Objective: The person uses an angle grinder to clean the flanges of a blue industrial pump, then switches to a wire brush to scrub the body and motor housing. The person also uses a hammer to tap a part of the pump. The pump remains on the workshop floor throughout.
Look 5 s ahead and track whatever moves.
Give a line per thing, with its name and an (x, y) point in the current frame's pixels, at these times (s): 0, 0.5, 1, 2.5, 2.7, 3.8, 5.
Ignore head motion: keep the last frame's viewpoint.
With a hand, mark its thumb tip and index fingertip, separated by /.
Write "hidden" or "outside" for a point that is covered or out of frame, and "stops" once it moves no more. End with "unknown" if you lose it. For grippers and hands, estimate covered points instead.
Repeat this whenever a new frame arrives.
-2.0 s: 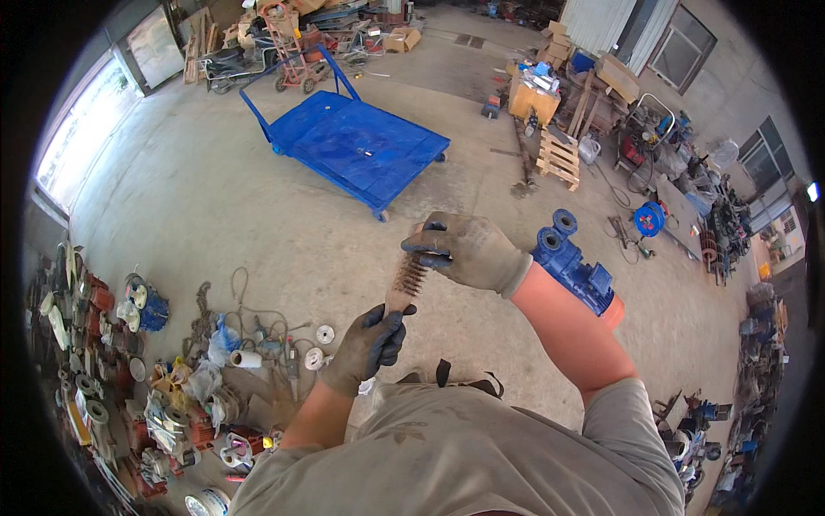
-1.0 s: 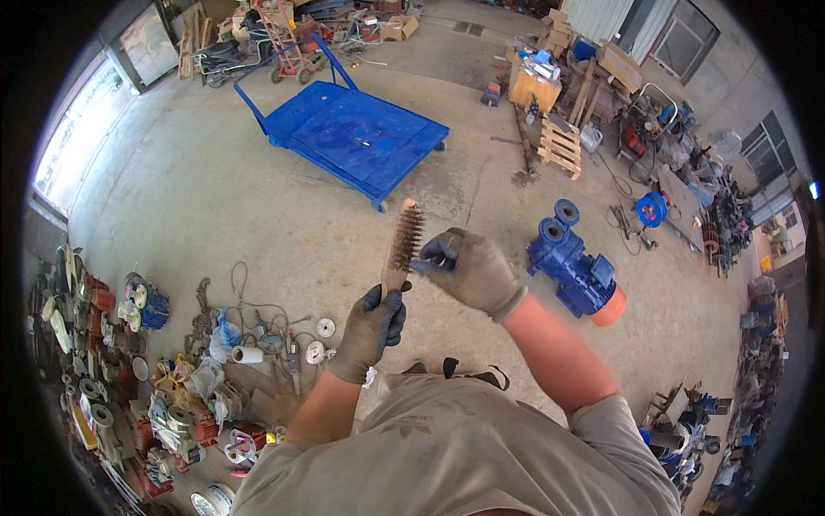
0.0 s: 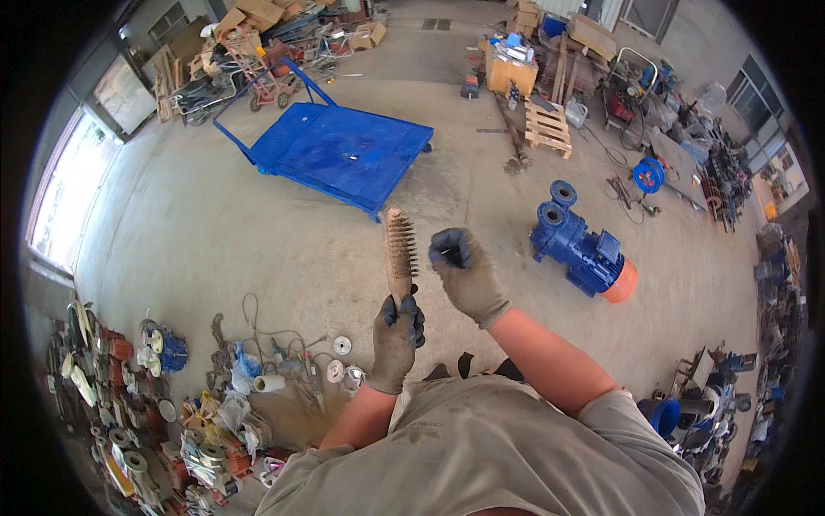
wooden-handled wire brush: (400, 262) (427, 238) (456, 219) (488, 132) (496, 129) (508, 127) (498, 167)
left hand: (409, 297)/(415, 292) (442, 275)/(443, 269) (472, 255)/(470, 259) (493, 150)/(495, 152) (503, 148)/(504, 149) (516, 144)/(514, 147) (492, 192)/(483, 184)
right hand: (429, 254)/(436, 247) (474, 213)/(474, 202) (507, 188)/(503, 179) (516, 116)/(511, 116) (514, 113)/(511, 112) (523, 114)/(521, 121) (497, 148)/(500, 145)

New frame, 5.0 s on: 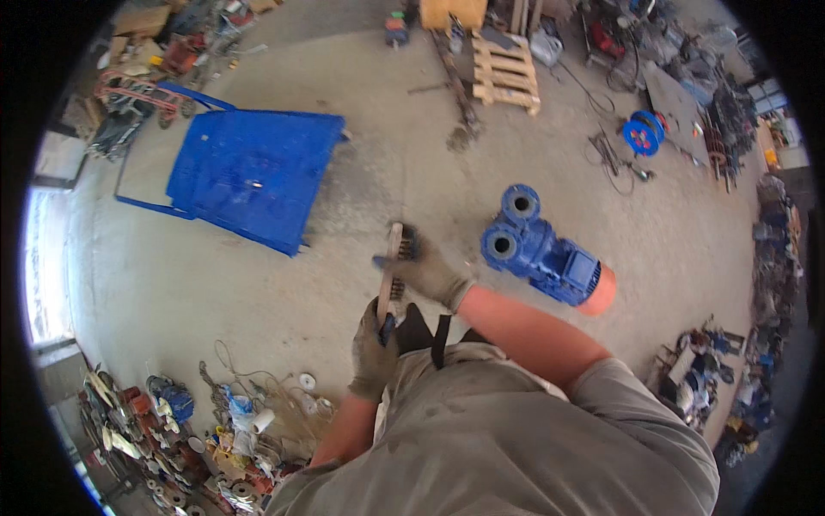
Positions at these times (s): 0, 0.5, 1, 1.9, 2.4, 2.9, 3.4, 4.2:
wooden-handled wire brush: (392, 275) (378, 251) (483, 273) (481, 236) (481, 244) (475, 256) (483, 253) (493, 228)
left hand: (386, 319)/(375, 299) (398, 271)/(390, 268) (481, 289)/(474, 274) (481, 245)/(482, 240) (482, 258)/(482, 245) (469, 274)/(471, 260) (473, 272)/(479, 255) (484, 242)/(486, 236)
right hand: (382, 253)/(393, 226) (499, 260)/(497, 259) (530, 182)/(545, 168) (520, 184)/(527, 182) stops

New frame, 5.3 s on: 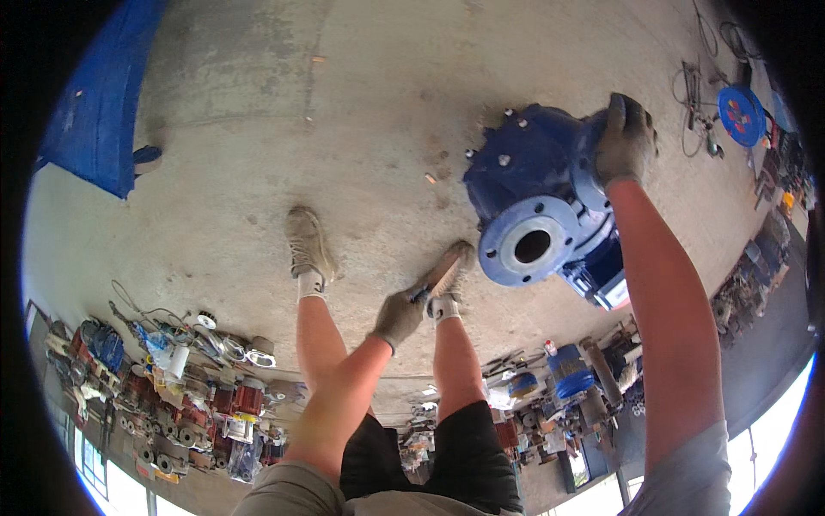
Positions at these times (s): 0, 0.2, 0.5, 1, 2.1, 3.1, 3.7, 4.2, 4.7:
wooden-handled wire brush: (440, 273) (460, 227) (473, 177) (465, 203) (457, 324) (561, 337) (525, 263) (563, 251) (630, 291)
left hand: (425, 295)/(425, 280) (448, 261)/(448, 240) (463, 210)/(463, 188) (454, 227)/(455, 211) (439, 367)/(431, 364) (504, 297)/(488, 270) (626, 86)/(608, 52) (605, 94)/(569, 87) (590, 86)/(551, 78)
right hand: (613, 98)/(621, 97) (619, 101)/(622, 95) (621, 103)/(625, 96) (618, 104)/(625, 101) (560, 324)/(551, 309) (550, 355)/(538, 346) (519, 291)/(497, 295) (567, 284)/(545, 294) (635, 317)/(638, 303)

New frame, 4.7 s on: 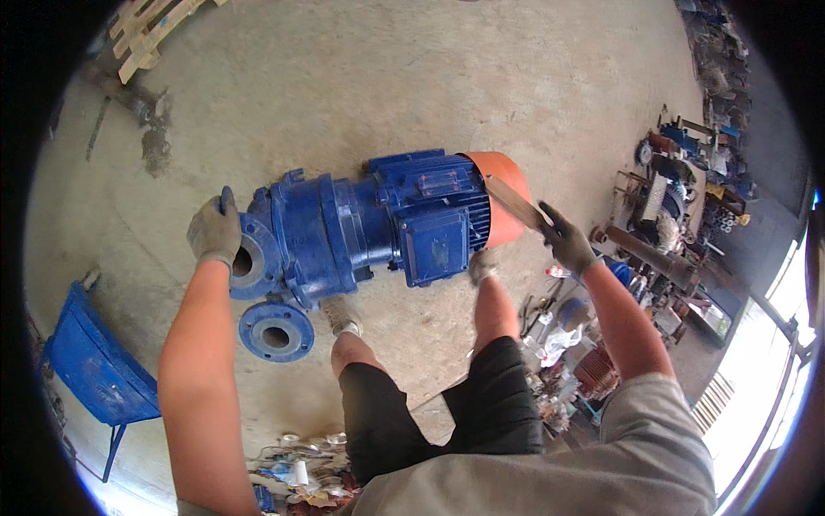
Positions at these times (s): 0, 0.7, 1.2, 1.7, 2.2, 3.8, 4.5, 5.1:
wooden-handled wire brush: (518, 208) (412, 178) (432, 159) (413, 187) (458, 149) (445, 171) (451, 179) (449, 179)
left hand: (228, 189)/(223, 208) (378, 204)/(358, 209) (374, 202)/(367, 212) (380, 199)/(372, 210) (379, 197)/(373, 208) (382, 195)/(373, 206) (381, 202)/(370, 211) (386, 203)/(375, 211)
right hand: (546, 230)/(543, 208) (433, 178)/(412, 172) (453, 191)/(441, 178) (443, 207)/(433, 201) (468, 175)/(468, 179) (465, 192)/(462, 189) (474, 204)/(460, 197) (468, 209)/(454, 197)

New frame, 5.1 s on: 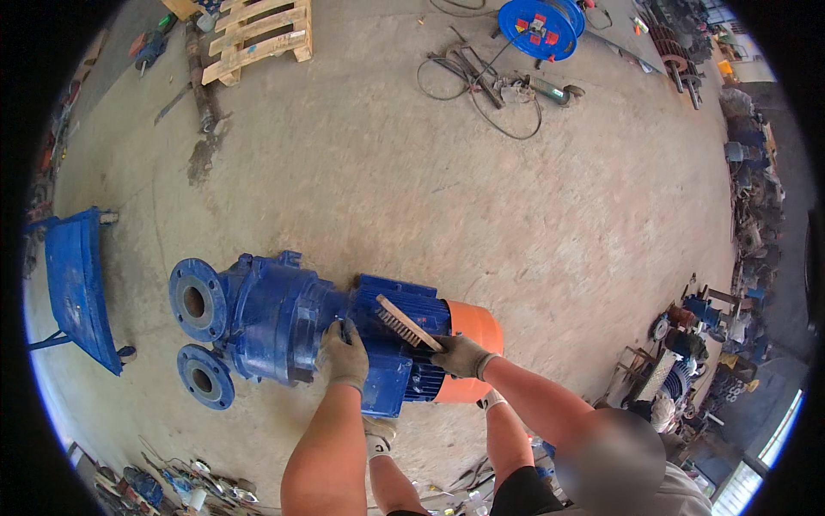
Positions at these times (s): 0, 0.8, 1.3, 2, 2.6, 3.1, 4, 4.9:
wooden-handled wire brush: (409, 324) (518, 217) (395, 51) (396, 11) stops
steel chisel: (447, 66) (447, 66) (447, 66) (408, 63) (370, 63) (418, 147) (423, 210) (363, 276)
claw hammer: (480, 80) (480, 80) (480, 80) (480, 80) hidden hidden hidden (360, 119)
left hand: (350, 322)/(342, 324) (357, 323)/(355, 327) (361, 360)/(361, 361) (336, 383)/(330, 378) (310, 361)/(300, 368) (436, 157)/(413, 162) (429, 196)/(417, 205) (354, 240)/(350, 246)
right hand: (433, 357)/(426, 341) (551, 235)/(550, 242) (462, 102)/(463, 103) (438, 59)/(446, 58) (366, 62)/(359, 59) (394, 130)/(384, 137) (528, 135)/(526, 137) (336, 72)/(338, 85)

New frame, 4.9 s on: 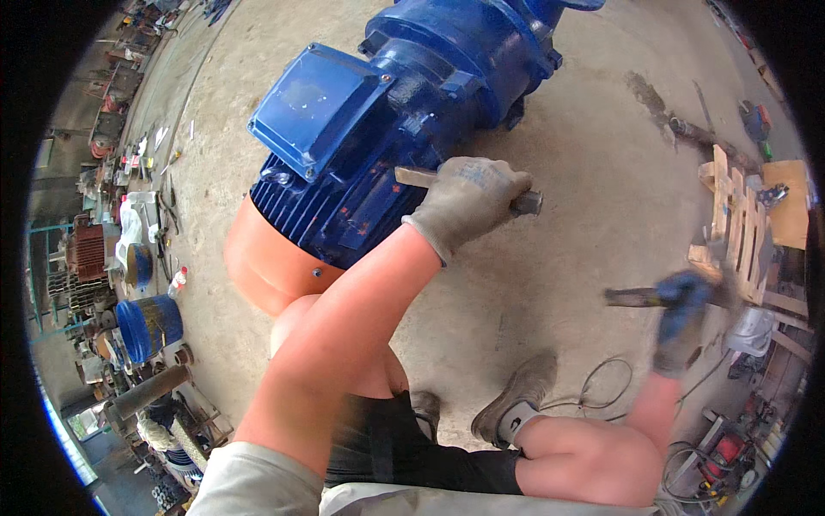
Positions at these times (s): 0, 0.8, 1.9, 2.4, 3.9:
steel chisel: (467, 188) (465, 176) (462, 168) (461, 169) (519, 296)
claw hammer: (670, 297) (561, 325) (568, 232) (579, 221) (628, 312)
left hand: (518, 202)/(511, 194) (500, 176)/(536, 154) (499, 160)/(515, 154) (501, 167)/(516, 157) (510, 274)/(506, 255)
right hand: (701, 289)/(685, 282) (565, 292)/(559, 302) (580, 183)/(566, 200) (589, 169)/(573, 182) (646, 294)/(654, 296)

